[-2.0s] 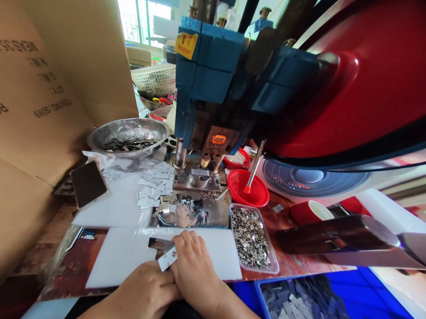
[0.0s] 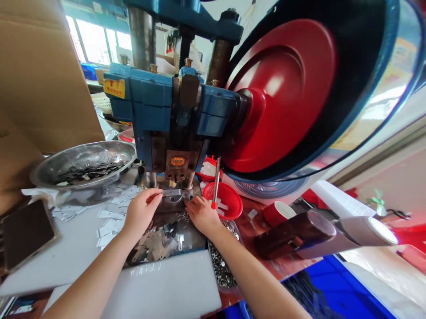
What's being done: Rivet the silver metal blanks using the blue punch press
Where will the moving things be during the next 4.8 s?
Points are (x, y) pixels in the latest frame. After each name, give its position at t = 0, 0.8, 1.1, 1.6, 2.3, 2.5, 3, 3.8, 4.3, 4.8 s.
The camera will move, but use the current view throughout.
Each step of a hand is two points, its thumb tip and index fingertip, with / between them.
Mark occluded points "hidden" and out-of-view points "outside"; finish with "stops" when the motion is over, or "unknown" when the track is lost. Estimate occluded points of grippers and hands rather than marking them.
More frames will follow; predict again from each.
left hand: (160, 193)/(161, 190) (159, 194)/(158, 190) (158, 194)/(158, 191) (161, 191)/(162, 189) (163, 187)/(163, 186) (163, 186)/(163, 184) (167, 187)/(167, 186) (165, 188)/(168, 185) (156, 200)/(158, 201) (130, 193)/(131, 189)
right hand: (187, 207)/(185, 203) (180, 192)/(179, 195) (172, 189)/(171, 191) (170, 196)/(171, 193) (176, 200)/(173, 200) (177, 190)/(175, 192) (175, 197)/(171, 190) (175, 195)/(173, 192) (216, 205)/(206, 202) (185, 191)/(183, 190)

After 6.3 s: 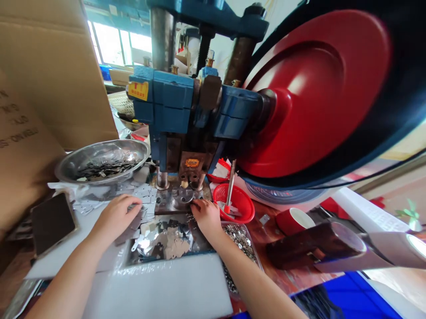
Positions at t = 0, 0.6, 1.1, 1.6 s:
left hand: (141, 205)/(142, 206) (144, 210)/(147, 211) (149, 210)/(150, 211) (152, 210)/(154, 211)

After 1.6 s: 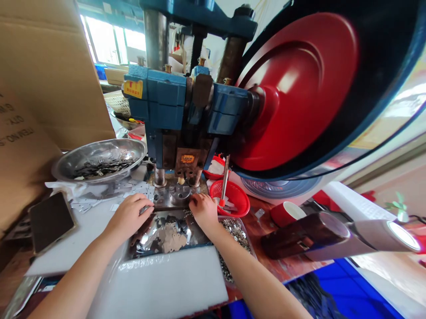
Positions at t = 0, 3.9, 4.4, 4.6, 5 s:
left hand: (151, 207)/(152, 207) (154, 207)/(158, 207) (145, 206)/(146, 204) (148, 209)/(149, 199) (141, 196)/(141, 195)

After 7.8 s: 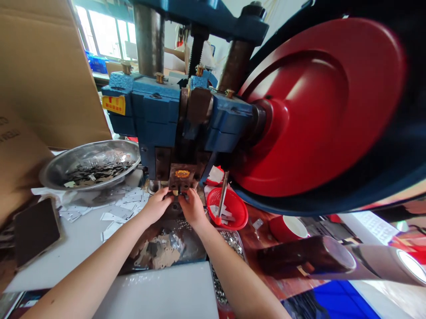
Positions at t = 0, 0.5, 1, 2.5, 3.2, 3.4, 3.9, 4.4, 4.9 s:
left hand: (172, 195)/(175, 189) (171, 241)/(172, 232) (173, 232)/(173, 233) (169, 194)/(169, 196) (169, 193)/(171, 193) (170, 194)/(171, 194) (168, 192)/(170, 192) (152, 204)/(154, 199) (116, 211)/(119, 207)
right hand: (182, 196)/(179, 192) (196, 222)/(191, 222) (191, 218)/(187, 212) (177, 206)/(176, 198) (174, 206)/(174, 201) (174, 208)/(173, 201) (177, 208)/(176, 199) unknown

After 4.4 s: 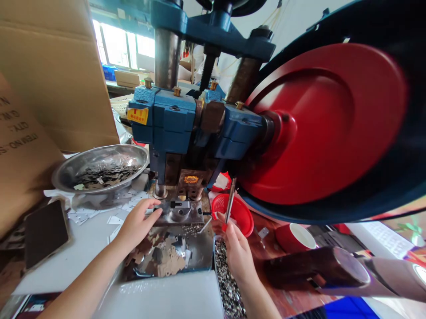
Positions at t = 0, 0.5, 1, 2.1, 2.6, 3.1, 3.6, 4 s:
silver rectangular blank: hidden hidden hidden (161, 229) (159, 228) (161, 228) (163, 233) (167, 236)
left hand: (159, 209)/(160, 204) (124, 215)/(126, 211) (135, 236)/(131, 233) (157, 221)/(158, 218) (153, 222)/(153, 220) (154, 225)/(157, 221) (154, 224)/(161, 227) (166, 237)/(167, 222)

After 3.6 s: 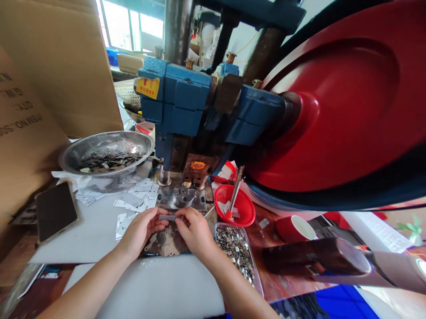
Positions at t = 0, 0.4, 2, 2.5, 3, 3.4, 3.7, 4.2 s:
left hand: (159, 208)/(166, 211) (170, 220)/(171, 207) (160, 212)/(162, 208) (140, 211)/(148, 210) (140, 207)/(143, 204) (148, 193)/(148, 194) (154, 193)/(150, 195) (172, 212)/(170, 201)
right hand: (178, 219)/(173, 216) (182, 216)/(175, 214) (216, 176)/(213, 177) (192, 226)/(185, 228) (185, 232)/(178, 231) (186, 231)/(179, 230) (186, 231)/(179, 230) (178, 223)/(173, 219)

